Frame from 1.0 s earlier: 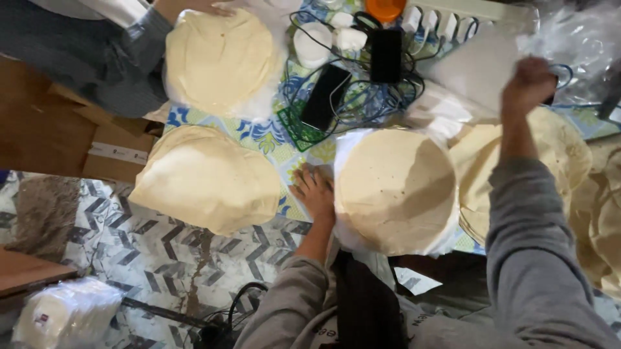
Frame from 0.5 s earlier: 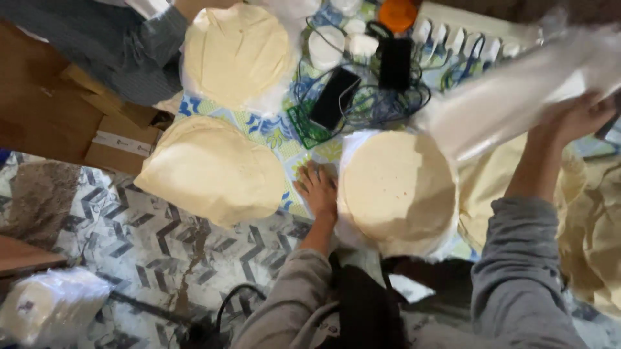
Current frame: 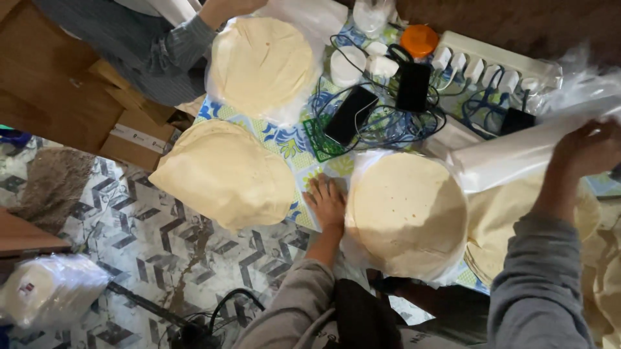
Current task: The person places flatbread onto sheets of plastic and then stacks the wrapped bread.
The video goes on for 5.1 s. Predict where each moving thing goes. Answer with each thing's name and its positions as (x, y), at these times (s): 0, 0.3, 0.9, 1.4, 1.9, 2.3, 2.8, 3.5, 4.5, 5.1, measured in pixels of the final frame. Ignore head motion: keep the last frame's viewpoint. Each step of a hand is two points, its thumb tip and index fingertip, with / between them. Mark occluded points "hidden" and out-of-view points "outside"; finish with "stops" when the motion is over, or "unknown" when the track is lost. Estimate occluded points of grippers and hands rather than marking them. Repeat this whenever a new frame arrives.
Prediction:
clear plastic sheet: (539, 143) (571, 117) (430, 197) (439, 218) (440, 221) (434, 217) (431, 220) (413, 216) stops
left hand: (341, 195)/(330, 180) (342, 193)/(331, 180) (369, 225)/(369, 217) (397, 235)/(400, 237) (406, 236)/(404, 230) (398, 237)/(387, 225) (405, 239)/(402, 233) (366, 221)/(363, 224) (374, 210)/(369, 200) (374, 202)/(372, 193)
right hand: (600, 127)/(603, 123) (598, 131)/(598, 132) (412, 225)/(416, 221) (409, 248)/(414, 244) (419, 238)/(418, 234) (427, 231)/(428, 230) (403, 253)/(416, 231) (606, 165)/(619, 163) (456, 217)/(463, 211) (458, 211)/(464, 207)

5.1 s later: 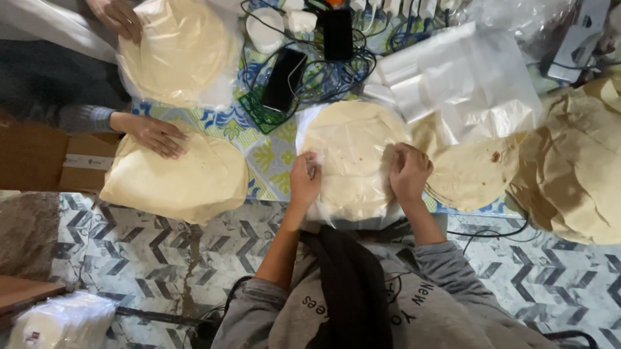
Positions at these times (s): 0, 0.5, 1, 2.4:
clear plastic sheet: (355, 170) (353, 164) (354, 157) (353, 157)
left hand: (317, 165)/(313, 157) (298, 156)/(297, 153) (291, 138)/(283, 133) (336, 150)/(336, 131)
right hand: (395, 155)/(400, 149) (409, 150)/(412, 147) (409, 120)/(413, 122) (342, 138)/(339, 118)

